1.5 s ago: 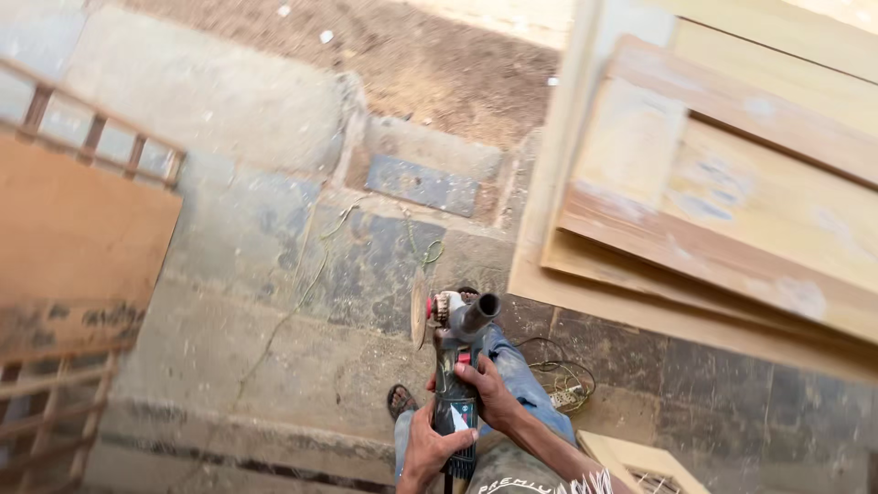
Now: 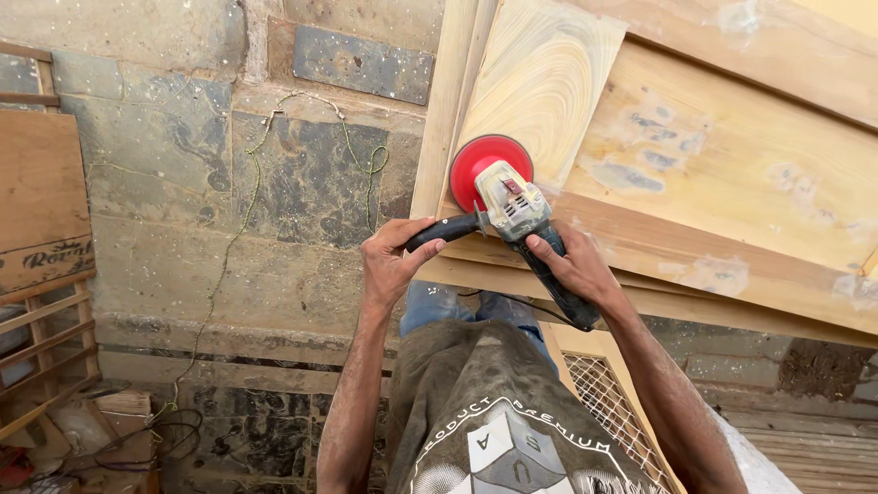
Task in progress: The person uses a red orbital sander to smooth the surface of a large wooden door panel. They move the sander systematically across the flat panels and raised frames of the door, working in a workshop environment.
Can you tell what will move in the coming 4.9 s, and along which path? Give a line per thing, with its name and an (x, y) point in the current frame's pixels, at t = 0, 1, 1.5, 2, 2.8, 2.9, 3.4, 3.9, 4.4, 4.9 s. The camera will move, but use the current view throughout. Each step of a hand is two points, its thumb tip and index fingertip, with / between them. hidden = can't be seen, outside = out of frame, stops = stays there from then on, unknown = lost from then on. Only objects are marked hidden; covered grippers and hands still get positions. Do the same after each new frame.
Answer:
handheld power sander with red disc: (521, 222) (574, 241) (570, 241) (561, 254) (605, 273) (604, 269) (525, 167) (584, 77) (495, 73) (533, 84)
left hand: (441, 243)/(430, 218) (511, 259)/(498, 236) (525, 262)/(506, 240) (511, 270)/(499, 248) (569, 272)/(571, 254) (566, 273)/(573, 256) (483, 150)/(490, 129) (556, 38)/(575, 17) (447, 48)/(452, 20) (483, 67)/(502, 34)
right hand: (529, 240)/(544, 242) (581, 257)/(582, 255) (578, 264)/(586, 265) (568, 273)/(562, 264) (604, 286)/(591, 277) (601, 288)/(587, 282) (528, 183)/(515, 193) (597, 86)/(545, 89) (509, 86)/(487, 118) (535, 111)/(522, 130)

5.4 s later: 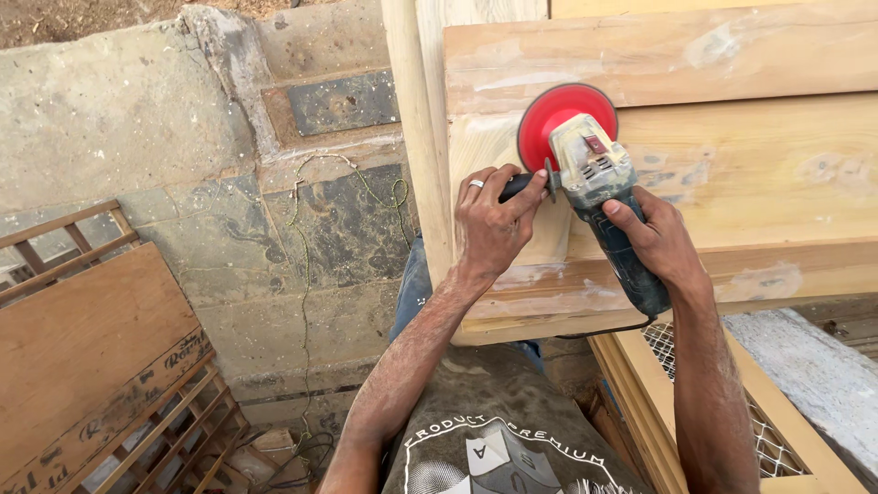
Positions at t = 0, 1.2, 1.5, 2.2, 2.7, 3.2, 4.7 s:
handheld power sander with red disc: (601, 188) (620, 181) (613, 153) (799, 128) (674, 103) (799, 113) (859, 133)
left hand: (539, 197)/(545, 174) (567, 178)/(577, 155) (556, 166)/(560, 148) (721, 148)/(739, 123) (617, 136)/(610, 118) (725, 138)/(732, 118) (809, 105)/(827, 83)
right hand: (607, 200)/(612, 213) (629, 197)/(608, 207) (626, 171)/(621, 187) (812, 135)/(783, 156) (692, 110)/(694, 131) (816, 120)/(803, 140) outside/(817, 151)

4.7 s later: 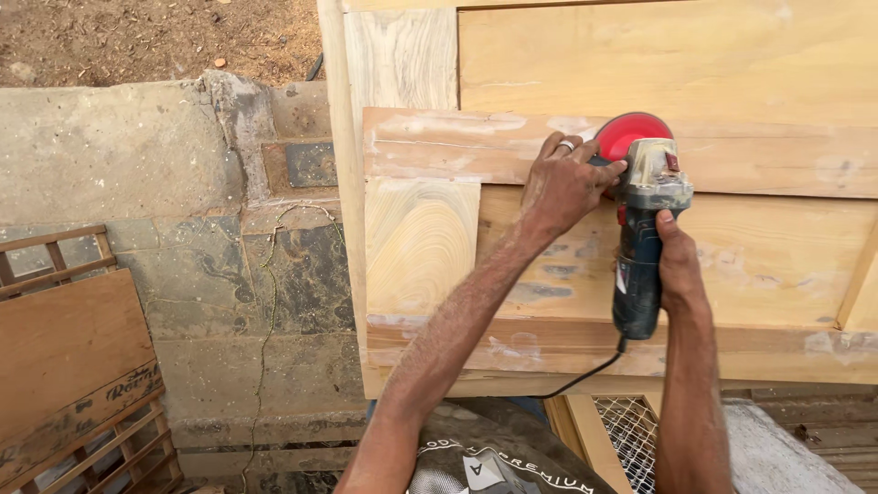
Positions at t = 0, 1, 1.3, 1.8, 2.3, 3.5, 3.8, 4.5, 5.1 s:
handheld power sander with red disc: (648, 209) (484, 169) (533, 164) (610, 161) (692, 196) (581, 192) (682, 193) (735, 171) (728, 155)
left hand: (610, 182)/(619, 166) (434, 173)/(429, 159) (482, 174)/(478, 158) (556, 171)/(556, 157) (641, 177)/(654, 160) (531, 204)/(527, 192) (632, 205)/(626, 191) (685, 189)/(680, 174) (691, 122)/(691, 107)
right hand: (667, 210)/(629, 223) (490, 176)/(490, 197) (538, 171)/(540, 198) (616, 168)/(613, 199) (703, 195)/(661, 212) (592, 199)/(595, 226) (696, 195)/(692, 223) (747, 175)/(733, 201) (754, 155)/(697, 174)

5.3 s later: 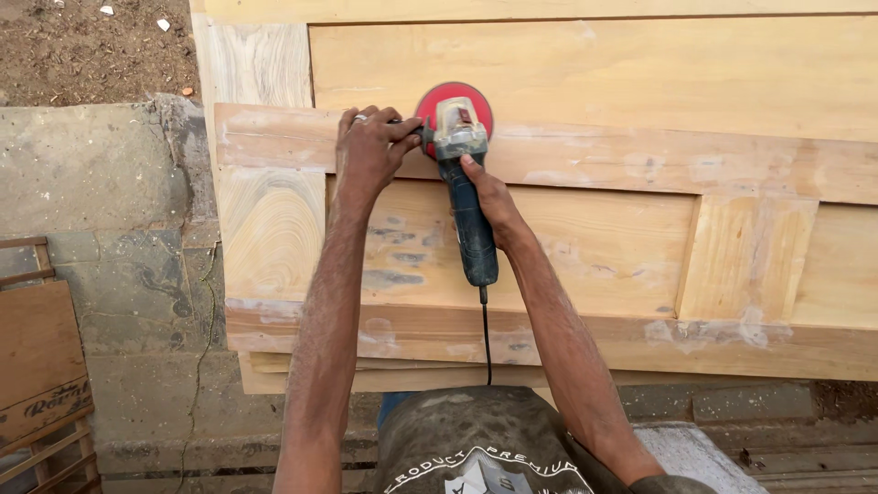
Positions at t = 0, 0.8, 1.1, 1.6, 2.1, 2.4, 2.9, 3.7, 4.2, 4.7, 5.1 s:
handheld power sander with red disc: (462, 158) (592, 159) (653, 163) (713, 189) (625, 153) (570, 148) (436, 153) (512, 151) (582, 151) (707, 161) (764, 195)
left hand: (420, 140)/(420, 122) (553, 172)/(544, 157) (611, 176)/(603, 161) (684, 157)/(692, 142) (599, 118)/(602, 104) (538, 116)/(541, 102) (391, 141)/(390, 128) (471, 163)/(467, 150) (538, 161)/(537, 149) (659, 158)/(661, 146) (742, 163)/(749, 148)
right hand: (467, 156)/(452, 183) (603, 158)/(603, 191) (663, 161)/(655, 195) (741, 187)/(685, 198) (651, 153)/(597, 167) (590, 144)/(544, 158) (441, 150)/(432, 185) (522, 147)/(526, 184) (594, 147)/(590, 183) (724, 156)/(692, 185) (793, 198)/(734, 204)

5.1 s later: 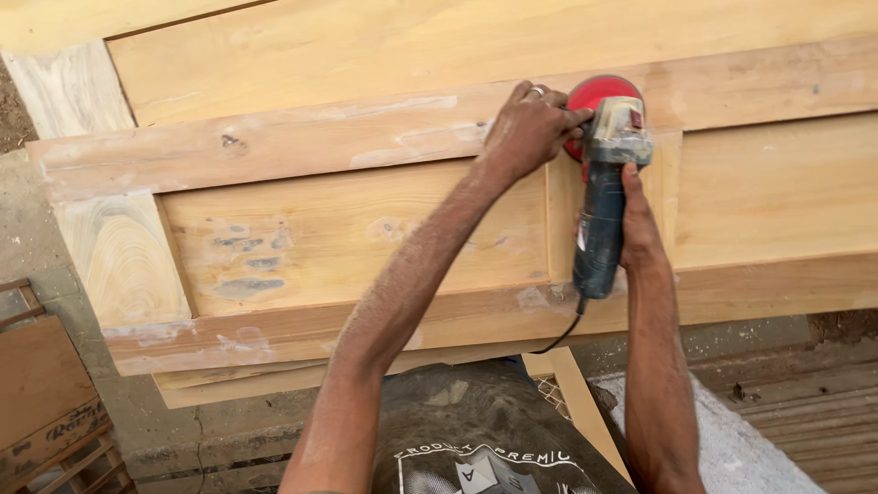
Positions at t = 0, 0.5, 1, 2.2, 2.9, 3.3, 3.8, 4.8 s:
handheld power sander with red disc: (612, 165) (510, 162) (412, 171) (439, 194) (503, 175) (527, 160) (571, 145) (659, 94)
left hand: (580, 132)/(588, 112) (474, 126)/(479, 111) (373, 143)/(376, 128) (400, 217)/(390, 205) (464, 201)/(454, 189) (483, 188)/(470, 173) (524, 169)/(518, 151) (615, 68)/(618, 47)
right hand: (634, 166)/(590, 178) (524, 163)/(485, 176) (415, 173)/(401, 197) (442, 192)/(462, 214) (511, 174)/(526, 200) (532, 149)/(549, 180) (582, 138)/(584, 171) (677, 88)/(634, 128)

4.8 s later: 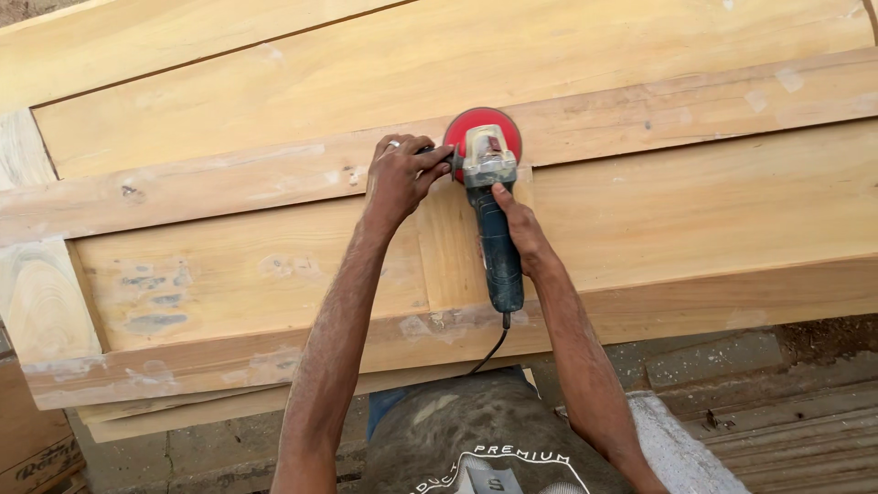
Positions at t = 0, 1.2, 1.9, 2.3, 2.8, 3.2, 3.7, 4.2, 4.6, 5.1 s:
handheld power sander with red disc: (490, 185) (533, 260) (544, 356) (504, 370) (499, 267) (493, 328) (492, 364) (529, 279) (471, 256) (460, 297)
left hand: (449, 166)/(449, 149) (493, 253)/(494, 233) (504, 353)/(508, 332) (460, 379)/(461, 358) (456, 270)/(458, 253) (451, 340)/(453, 322) (451, 375)/(454, 355) (488, 271)/(494, 252) (430, 254)/(432, 238) (421, 306)/(420, 288)
right hand: (497, 183)/(479, 212) (545, 261)/(530, 287) (554, 361)/(538, 376) (514, 378)/(507, 382) (516, 273)/(491, 284) (506, 342)/(499, 363) (504, 378)/(499, 388) (540, 282)/(513, 294) (484, 255)/(472, 278) (468, 302)/(476, 320)

